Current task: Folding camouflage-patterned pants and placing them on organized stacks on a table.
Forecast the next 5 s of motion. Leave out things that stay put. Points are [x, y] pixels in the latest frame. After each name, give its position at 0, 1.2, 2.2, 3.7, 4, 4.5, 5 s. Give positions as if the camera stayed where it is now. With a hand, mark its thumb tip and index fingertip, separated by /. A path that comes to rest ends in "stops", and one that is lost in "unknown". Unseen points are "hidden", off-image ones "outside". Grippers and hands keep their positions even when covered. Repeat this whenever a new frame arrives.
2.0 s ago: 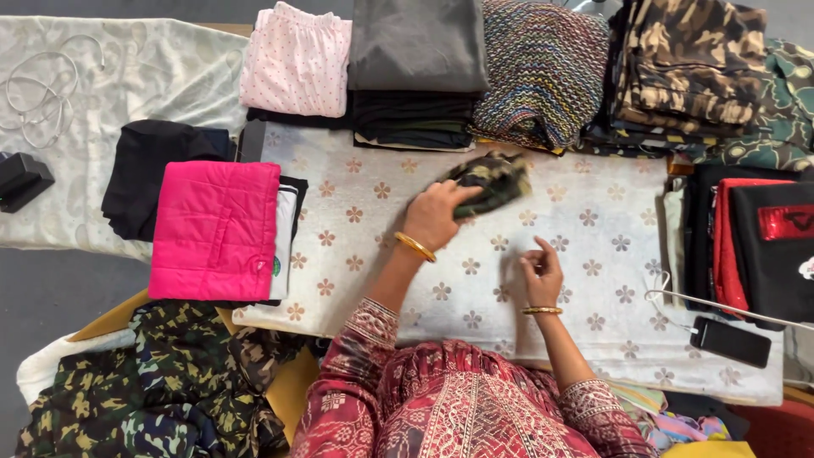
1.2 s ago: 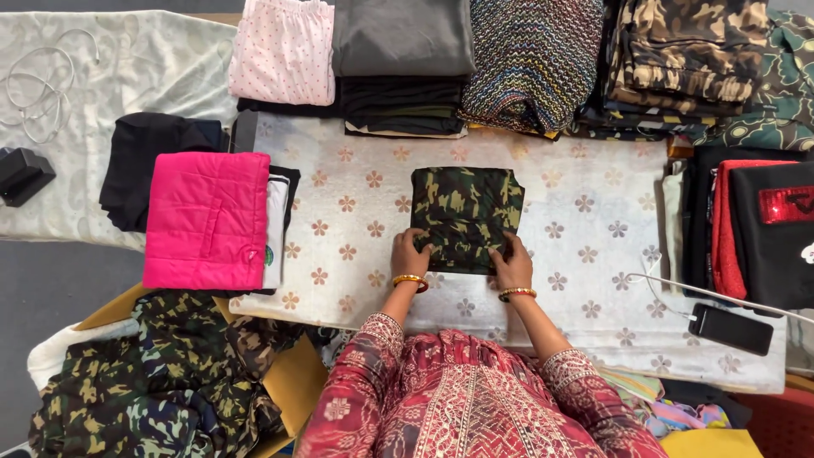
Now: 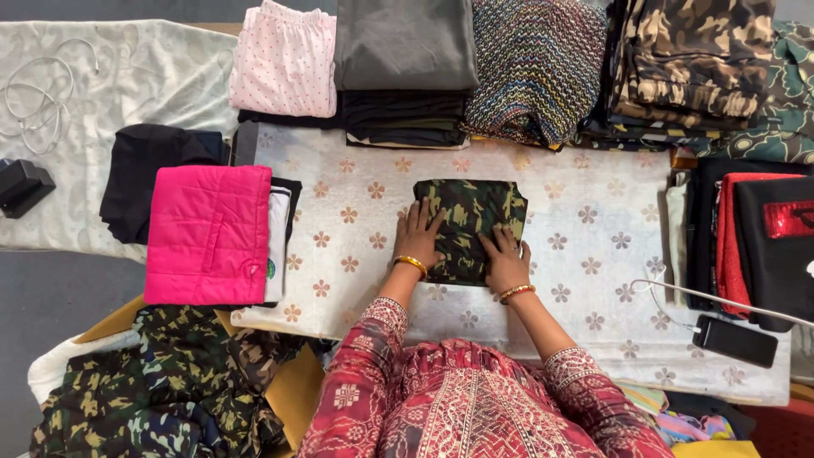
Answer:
left hand: [442, 257]/[444, 209] [428, 192]/[413, 159] [466, 211]/[463, 180] [429, 277]/[443, 258] [434, 262]/[418, 244] [442, 267]/[422, 246] [443, 269]/[424, 244]
right hand: [492, 270]/[482, 232] [489, 267]/[480, 199] [469, 219]/[486, 186] [485, 281]/[491, 266] [487, 272]/[513, 254] [494, 262]/[514, 255] [492, 269]/[500, 250]

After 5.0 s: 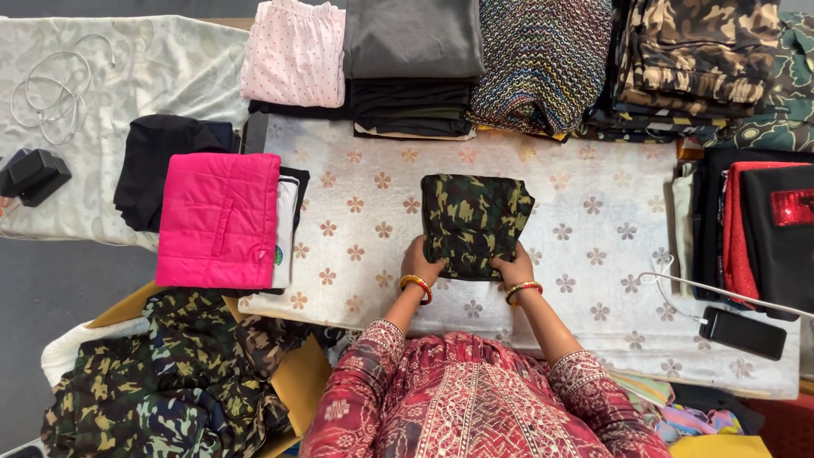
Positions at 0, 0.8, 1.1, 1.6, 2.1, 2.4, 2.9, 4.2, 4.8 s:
green and yellow camouflage pants: [474, 225] [473, 232] [478, 245] [505, 270] [532, 269] [580, 242] [786, 51] [733, 23] [733, 23]
left hand: [444, 260]/[425, 235] [447, 254]/[429, 233] [459, 270]/[437, 237] [483, 291]/[469, 253] [505, 285]/[496, 245] [549, 264]/[541, 221] [710, 101]/[700, 37] [552, 207]/[543, 178] [382, 279]/[382, 266]
right hand: [492, 260]/[501, 241] [497, 263]/[501, 245] [503, 274]/[507, 250] [527, 298]/[534, 267] [551, 299]/[564, 270] [598, 275]/[613, 246] [794, 114]/outside [607, 192]/[625, 162] [525, 284]/[527, 259]

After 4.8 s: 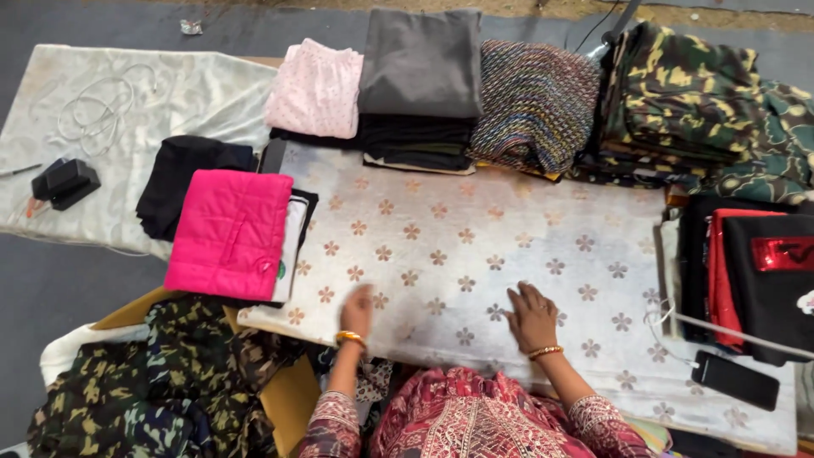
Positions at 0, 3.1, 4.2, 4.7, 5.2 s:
navy camouflage pants: [159, 426] hidden hidden hidden [40, 393]

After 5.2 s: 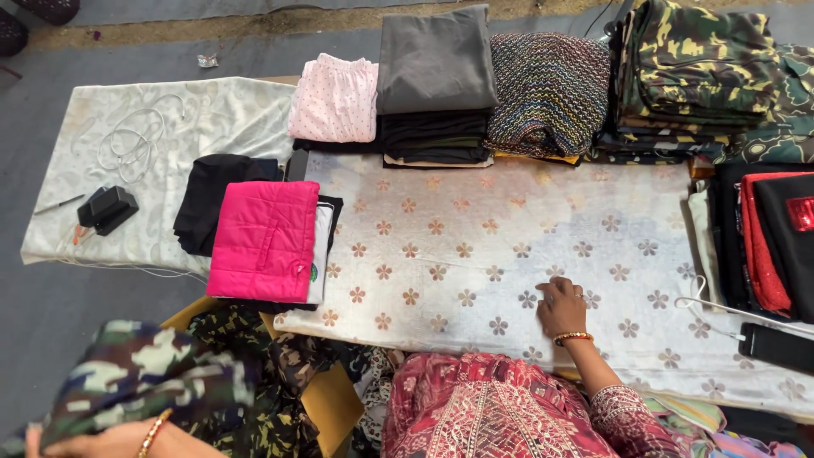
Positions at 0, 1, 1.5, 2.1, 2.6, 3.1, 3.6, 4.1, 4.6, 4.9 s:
navy camouflage pants: [146, 379] [569, 255] [560, 257] [506, 226] [550, 217] [496, 260] [496, 252] [504, 250] stops
left hand: [47, 430]/[42, 414] [542, 254]/[538, 229] [540, 272]/[551, 246] [516, 224]/[505, 210] [388, 245]/[387, 233] [388, 286]/[378, 277] [393, 278]/[376, 262] [381, 262]/[374, 260] [373, 225]/[362, 214] [406, 264]/[417, 249]
right hand: [541, 303]/[538, 288] [601, 268]/[586, 245] [573, 286]/[582, 257] [540, 270]/[547, 253] [710, 246]/[710, 225] [574, 274]/[578, 260] [581, 224]/[591, 207] [548, 282]/[550, 258] [529, 304]/[523, 281] [529, 303]/[523, 281]

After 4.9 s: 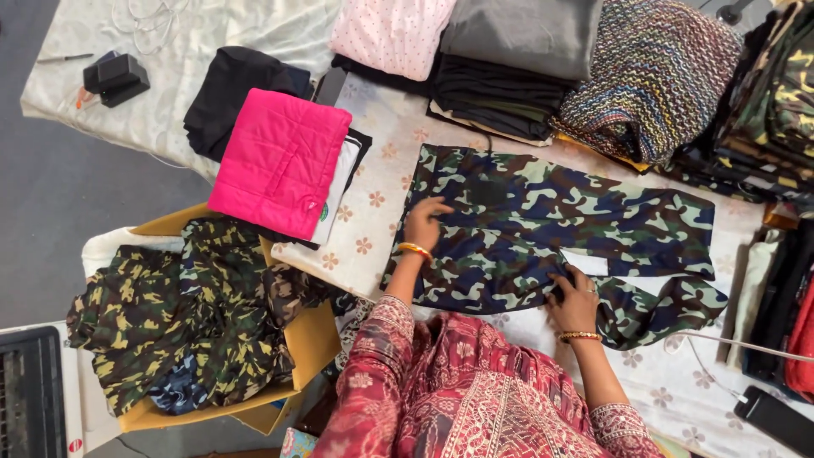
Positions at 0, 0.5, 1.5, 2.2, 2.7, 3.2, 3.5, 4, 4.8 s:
navy camouflage pants: [541, 235] [539, 235] [538, 239] [540, 239] [542, 238] [547, 241] [535, 223] [541, 223] [579, 189]
left hand: [432, 221]/[448, 209] [452, 198]/[447, 176] [416, 201]/[403, 198] [435, 239]/[436, 221] [401, 271]/[415, 263] [405, 233]/[401, 217] [413, 189]/[408, 179] [423, 193]/[419, 179] [370, 165]/[376, 157]
right hand: [548, 295]/[550, 273] [547, 294]/[549, 275] [548, 295]/[550, 276] [554, 309]/[557, 287] [618, 305]/[617, 287] [684, 268]/[682, 263] [674, 212]/[673, 211] [662, 211]/[664, 207] [740, 283]/[742, 284]

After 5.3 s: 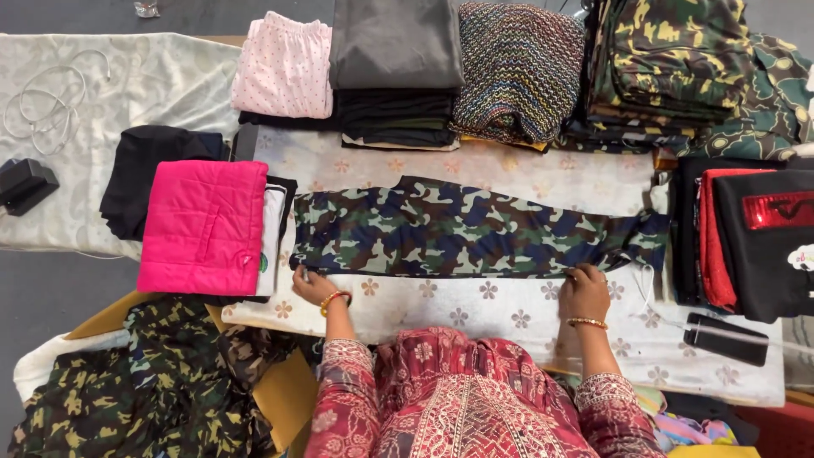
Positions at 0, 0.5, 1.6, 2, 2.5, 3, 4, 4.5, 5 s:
navy camouflage pants: [464, 233] [448, 228] [444, 226] [449, 228] [446, 227] [450, 232] [464, 238] [416, 237] [414, 237]
left hand: [308, 271]/[303, 264] [291, 239]/[276, 241] [304, 250]/[289, 251] [305, 249]/[292, 250] [301, 251]/[292, 256] [302, 256]/[286, 260] [420, 273]/[415, 270] [408, 255]/[411, 257] [411, 256]/[414, 256]
right hand: [569, 276]/[567, 271] [572, 280]/[569, 274] [602, 233]/[618, 233] [626, 268]/[641, 262] [618, 262]/[632, 270] [622, 263]/[640, 264] [642, 267]/[654, 259] [480, 255]/[483, 241] [525, 256]/[538, 249]

